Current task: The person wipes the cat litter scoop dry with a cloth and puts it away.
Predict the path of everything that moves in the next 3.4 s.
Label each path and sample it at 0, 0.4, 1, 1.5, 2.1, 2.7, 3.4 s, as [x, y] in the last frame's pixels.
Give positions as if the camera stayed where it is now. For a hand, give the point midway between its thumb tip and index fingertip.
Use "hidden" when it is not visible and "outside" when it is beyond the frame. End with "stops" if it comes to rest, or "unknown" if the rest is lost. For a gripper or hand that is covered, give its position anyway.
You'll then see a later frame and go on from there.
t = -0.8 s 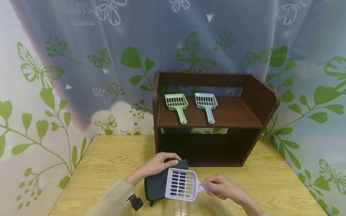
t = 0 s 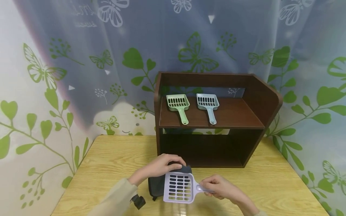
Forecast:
lavender cat litter scoop: [183, 188] [192, 187] [210, 163] [223, 134] [237, 103] stops
dark blue cloth pouch: [163, 179] [163, 180] [164, 179] [162, 183] [153, 187] [145, 188] [136, 186]
left hand: [184, 163] [179, 160] [174, 155] [171, 157] [162, 158] [145, 160] [128, 161]
right hand: [200, 184] [210, 185] [226, 171] [238, 147] [241, 118] [238, 112] [239, 114]

